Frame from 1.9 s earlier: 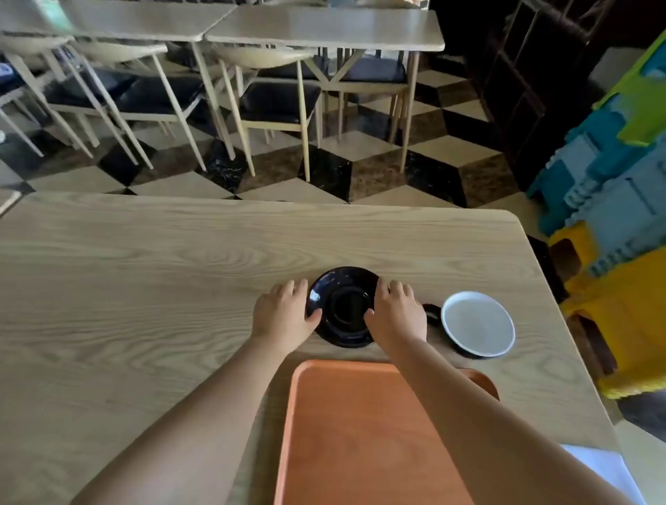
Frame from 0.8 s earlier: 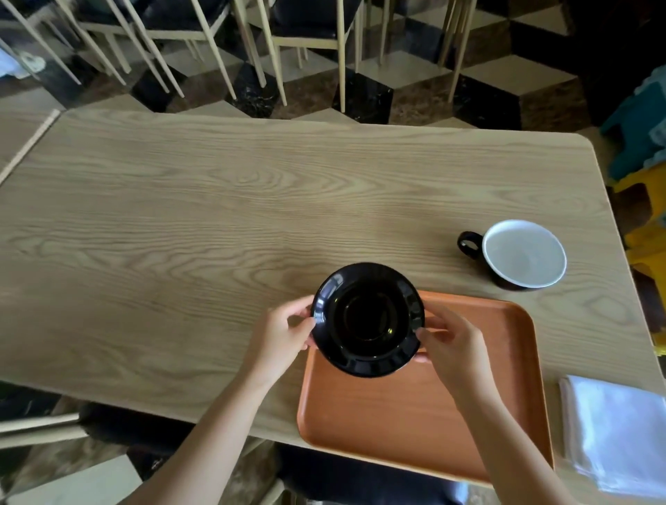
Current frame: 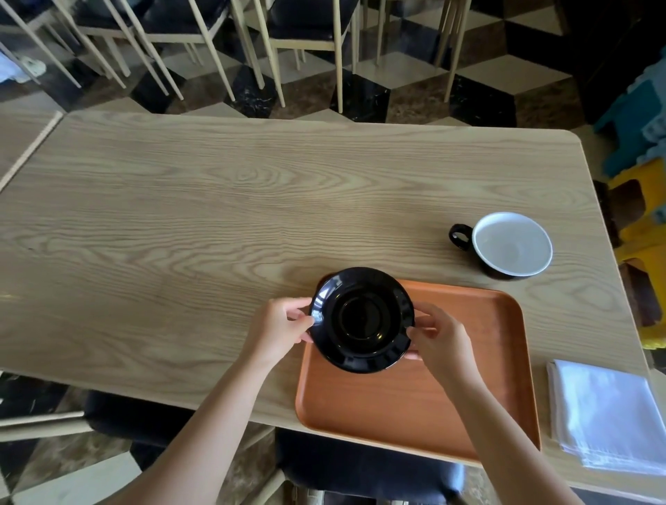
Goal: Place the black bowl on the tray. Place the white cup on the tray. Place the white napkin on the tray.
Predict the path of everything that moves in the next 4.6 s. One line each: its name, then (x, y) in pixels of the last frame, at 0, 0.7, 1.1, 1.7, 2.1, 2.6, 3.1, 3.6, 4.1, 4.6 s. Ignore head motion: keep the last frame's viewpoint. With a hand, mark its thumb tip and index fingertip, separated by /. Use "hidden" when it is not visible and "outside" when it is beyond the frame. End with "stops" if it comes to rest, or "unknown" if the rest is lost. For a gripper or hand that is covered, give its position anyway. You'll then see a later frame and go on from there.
black saucer-like bowl: (361, 320) (376, 323) stops
white cup with black exterior and handle: (511, 246) (511, 246) (508, 244) (495, 303) (493, 312) stops
folded white napkin: (607, 416) (607, 416) (607, 416) (607, 416) (607, 416) (607, 416) (607, 416) (633, 429) (594, 435) (494, 410)
left hand: (311, 318)/(311, 295) (446, 266)/(460, 225) (473, 261)/(477, 234) (457, 337)/(457, 302) (457, 340)/(454, 310) (473, 344)/(468, 296) (584, 502)/(588, 453) (601, 450)/(587, 407) (528, 432)/(513, 392) (455, 428)/(460, 396)
right hand: (414, 333)/(403, 305) (510, 296)/(526, 250) (514, 283)/(532, 252) (516, 357)/(523, 307) (514, 360)/(518, 313) (520, 362)/(531, 309) (615, 454)/(626, 415) (657, 429)/(663, 394) (628, 439)/(645, 400) (520, 435)/(512, 392)

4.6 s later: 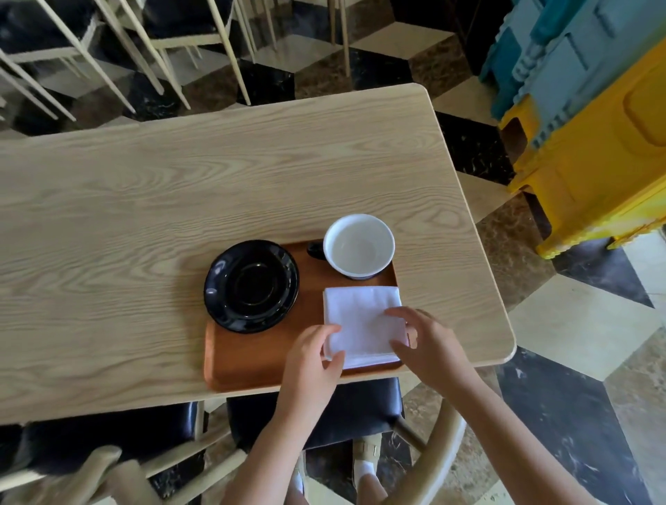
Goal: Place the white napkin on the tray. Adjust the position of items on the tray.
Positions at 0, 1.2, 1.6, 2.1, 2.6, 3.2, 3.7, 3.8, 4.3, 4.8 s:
black saucer-like bowl: (251, 285) (247, 285) (248, 288) (250, 312) stops
white cup with black exterior and handle: (358, 247) (358, 247) (358, 247) (358, 247) (358, 247) (358, 247) (342, 255) (339, 259) stops
left hand: (341, 351)/(341, 325) (249, 352)/(246, 317) (236, 362)/(234, 326) (231, 393)/(231, 353) (241, 359)/(240, 325) (315, 249)/(317, 242) (302, 261)/(303, 254) (299, 265)/(300, 258) (290, 263)/(284, 248) (360, 360)/(359, 323)
right hand: (393, 341)/(383, 310) (305, 341)/(292, 309) (302, 340)/(291, 313) (301, 371)/(288, 341) (306, 344)/(299, 320) (394, 244)/(386, 231) (381, 252)/(364, 243) (378, 254)/(359, 239) (376, 254)/(366, 240) (386, 345)/(384, 316)

